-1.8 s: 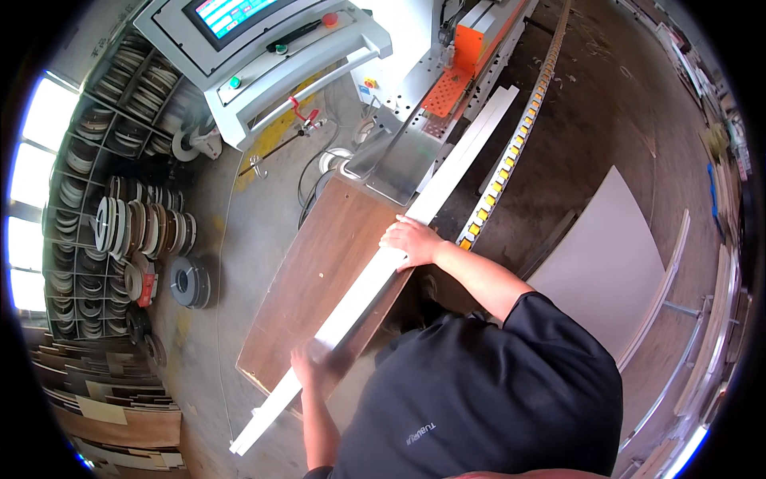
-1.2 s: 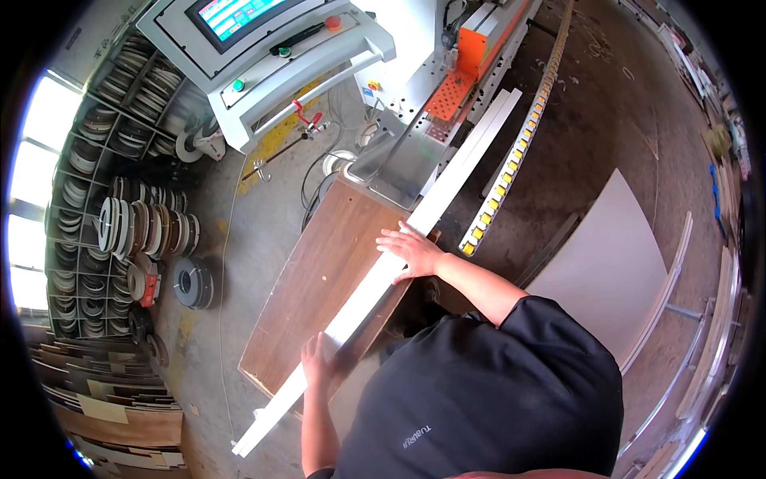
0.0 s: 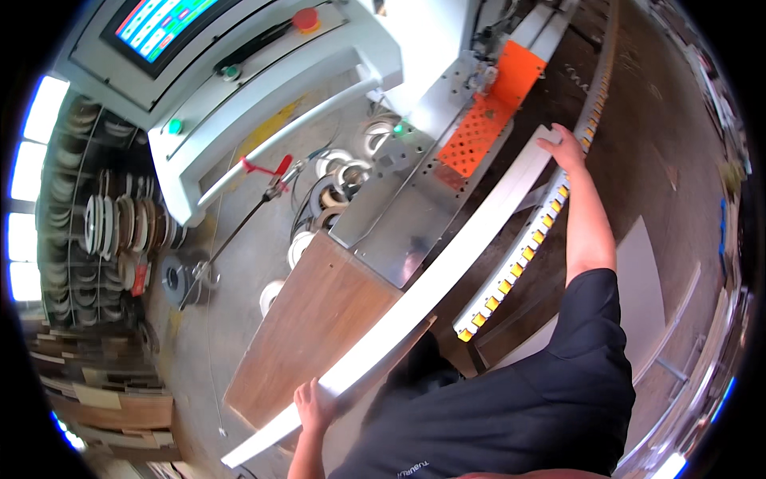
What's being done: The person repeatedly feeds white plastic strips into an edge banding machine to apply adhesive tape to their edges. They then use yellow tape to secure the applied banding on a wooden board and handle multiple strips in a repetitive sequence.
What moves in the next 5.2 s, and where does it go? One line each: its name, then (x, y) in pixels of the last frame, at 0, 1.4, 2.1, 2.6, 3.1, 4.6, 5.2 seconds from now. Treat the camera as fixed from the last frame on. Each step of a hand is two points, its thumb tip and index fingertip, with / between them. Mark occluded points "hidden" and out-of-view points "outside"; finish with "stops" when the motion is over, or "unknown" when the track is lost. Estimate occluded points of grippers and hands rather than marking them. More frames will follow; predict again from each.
pair of long white strips: (425, 293) (358, 339) (328, 367) stops
yellow tape roll: hidden hidden (340, 346) (376, 366) outside (339, 453) (329, 447)
left hand: (331, 400)/(316, 380) (324, 399)/(305, 376) (354, 361)/(342, 350) (377, 374)/(372, 370) outside (376, 441)/(363, 447) (374, 431)/(357, 433)
right hand: (541, 141)/(556, 124) (512, 270)/(510, 253) (419, 437)/(432, 426) (435, 453)/(440, 445) outside/(440, 459) (380, 432)/(377, 433) (367, 429)/(359, 428)

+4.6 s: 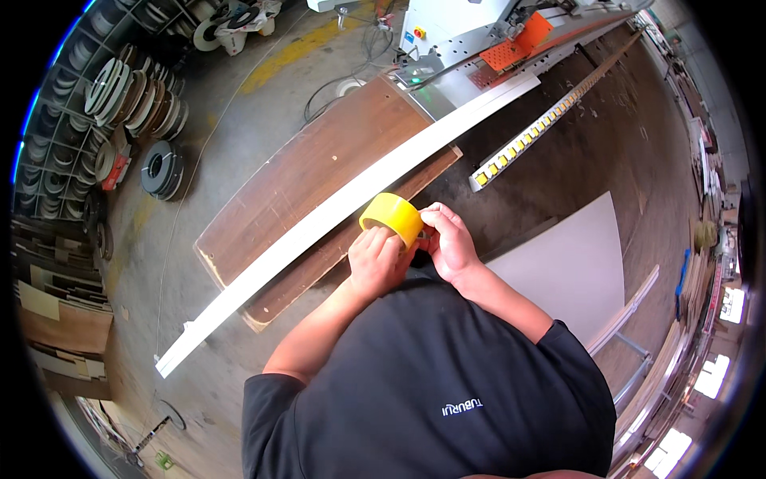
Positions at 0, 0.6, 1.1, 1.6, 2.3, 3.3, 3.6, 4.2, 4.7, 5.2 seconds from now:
yellow tape roll: (390, 220) (383, 215) (375, 221) (388, 223) (382, 235) (235, 360) (263, 189) (282, 203) stops
left hand: (412, 246)/(402, 245) (407, 240)/(392, 235) (400, 247)/(386, 241) (402, 245)/(393, 234) (388, 257)/(379, 214) (238, 419)/(244, 436) (277, 215)/(270, 193) (479, 379)/(502, 364) (425, 151)/(424, 156) (399, 162)/(398, 175)
right hand: (425, 219)/(423, 218) (416, 207)/(414, 195) (410, 213)/(407, 209) (410, 225)/(412, 214) (447, 187)/(449, 189) (727, 310)/(726, 304) (724, 312)/(722, 301) (701, 226)/(695, 223) (550, 108)/(551, 110) (503, 102)/(506, 108)

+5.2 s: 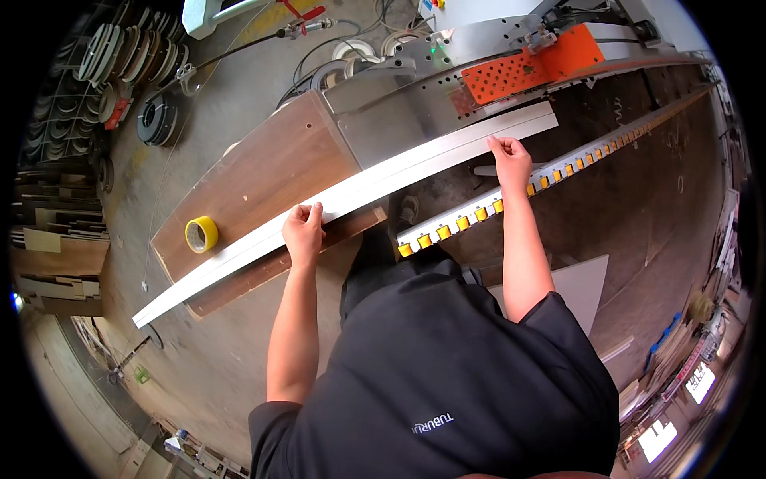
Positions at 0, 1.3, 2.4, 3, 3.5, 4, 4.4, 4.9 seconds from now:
pair of long white strips: (359, 189) (343, 201) (343, 201) (372, 185) (374, 181) (346, 221) (351, 214) (323, 216)
left hand: (317, 202)/(316, 215) (324, 205)/(323, 218) (342, 235)/(318, 207) (372, 204)/(364, 185) (372, 203)/(365, 184) (358, 250)/(344, 226) (273, 264)/(257, 254) (225, 245)/(222, 239)
right hand: (490, 137)/(494, 144) (408, 185)/(394, 158) (406, 188)/(393, 166) (397, 208)/(399, 162) (437, 185)/(444, 136) (512, 181)/(505, 148) (466, 208)/(455, 165) (327, 265)/(326, 259)

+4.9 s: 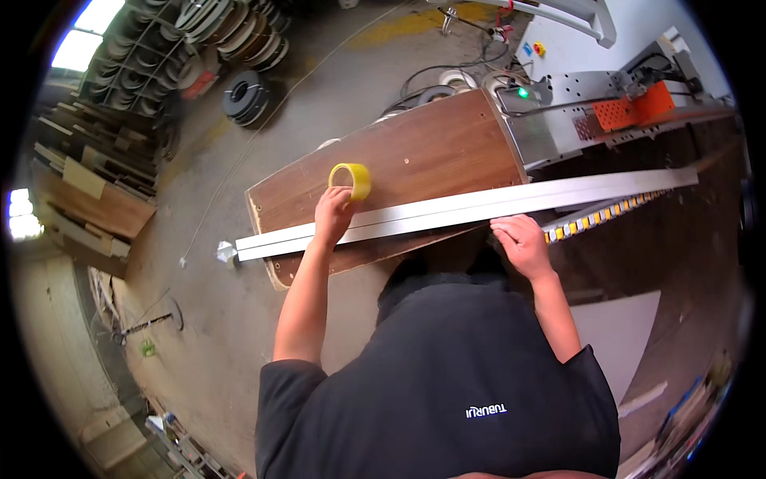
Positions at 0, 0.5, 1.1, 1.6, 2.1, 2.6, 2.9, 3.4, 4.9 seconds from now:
yellow tape roll: (349, 182) (396, 275) (379, 328) (359, 299) (330, 299) (217, 302) (177, 345) (227, 275) (285, 193)
left hand: (360, 205)/(358, 198) (389, 291)/(400, 287) (370, 336)/(382, 333) (362, 321)/(357, 312) (330, 318)/(329, 293) (233, 323)/(223, 310) (182, 379)/(178, 385) (222, 292)/(217, 291) (325, 229)/(324, 243)
right hand: (497, 231)/(496, 226) (414, 292)/(417, 265) (410, 332)/(411, 324) (389, 297)/(396, 291) (393, 285)/(397, 285) (607, 427)/(599, 429) unknown

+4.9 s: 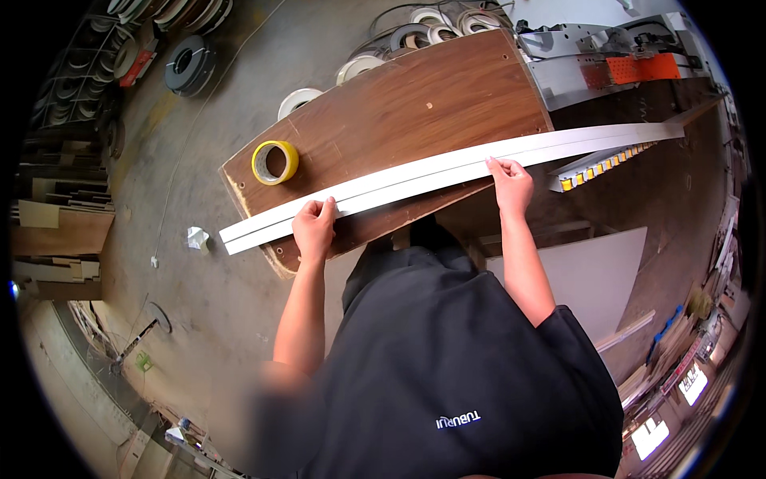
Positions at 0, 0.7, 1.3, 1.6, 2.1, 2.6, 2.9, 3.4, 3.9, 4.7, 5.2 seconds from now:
pair of long white strips: (479, 162) (471, 162) (470, 164) (468, 163) (471, 164) (485, 159) (490, 157) (487, 161) (516, 161) (579, 158) (585, 141)
yellow tape roll: (275, 162) (275, 162) (275, 162) (275, 162) (275, 162) (275, 162) (275, 162) (275, 162) (281, 155) (530, 270) (525, 324)
left hand: (330, 197)/(330, 213) (335, 195)/(332, 213) (326, 207)/(317, 216) (410, 216)/(393, 182) (357, 237)/(340, 205) (383, 227)/(365, 187) (402, 225)/(385, 182) (349, 233)/(324, 198) (288, 171)/(287, 162) (454, 206)/(463, 173) (440, 184)/(433, 155)
right hand: (489, 159)/(493, 164) (434, 185)/(441, 150) (400, 198)/(392, 173) (401, 196)/(395, 169) (399, 199)/(390, 174) (418, 208)/(429, 161) (443, 201)/(475, 151) (467, 197)/(495, 152) (445, 217)/(459, 189) (507, 260)/(511, 261) (530, 276)/(533, 280)

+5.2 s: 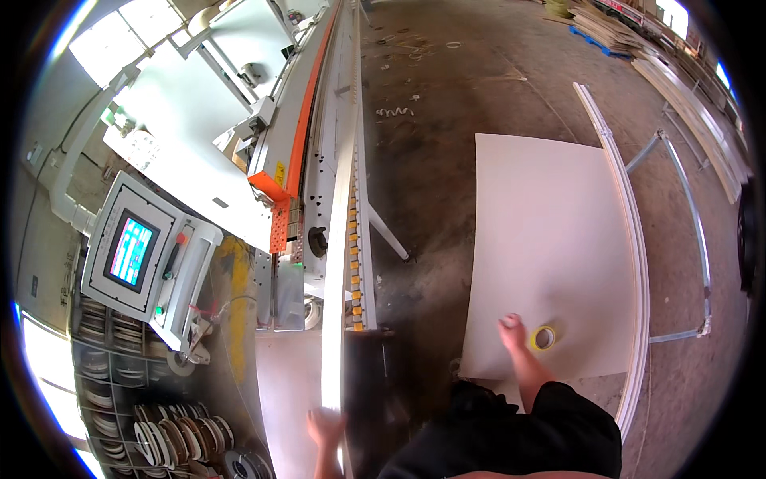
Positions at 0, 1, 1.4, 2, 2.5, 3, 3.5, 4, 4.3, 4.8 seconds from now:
pair of long white strips: (335, 287) (363, 281) (375, 281) (362, 302) (341, 370) (311, 400) (296, 388) (287, 361) (291, 363) (288, 358)
left hand: (343, 417)/(322, 413) (349, 439)/(342, 440) (355, 430)/(346, 433) (372, 417)/(334, 401) (360, 472)/(329, 462) (347, 470)/(321, 462) (337, 468)/(315, 458) (316, 455)/(299, 446) (192, 402)/(188, 399) (163, 272)/(155, 259)
right hand: (495, 324)/(504, 317) (366, 237)/(345, 242) (387, 219)/(368, 223) (358, 314)/(355, 314) (343, 318)/(347, 323) (323, 380)/(342, 382) (299, 327)/(314, 333) (300, 312)/(313, 319) (297, 314)/(309, 320) (297, 319)/(309, 325)

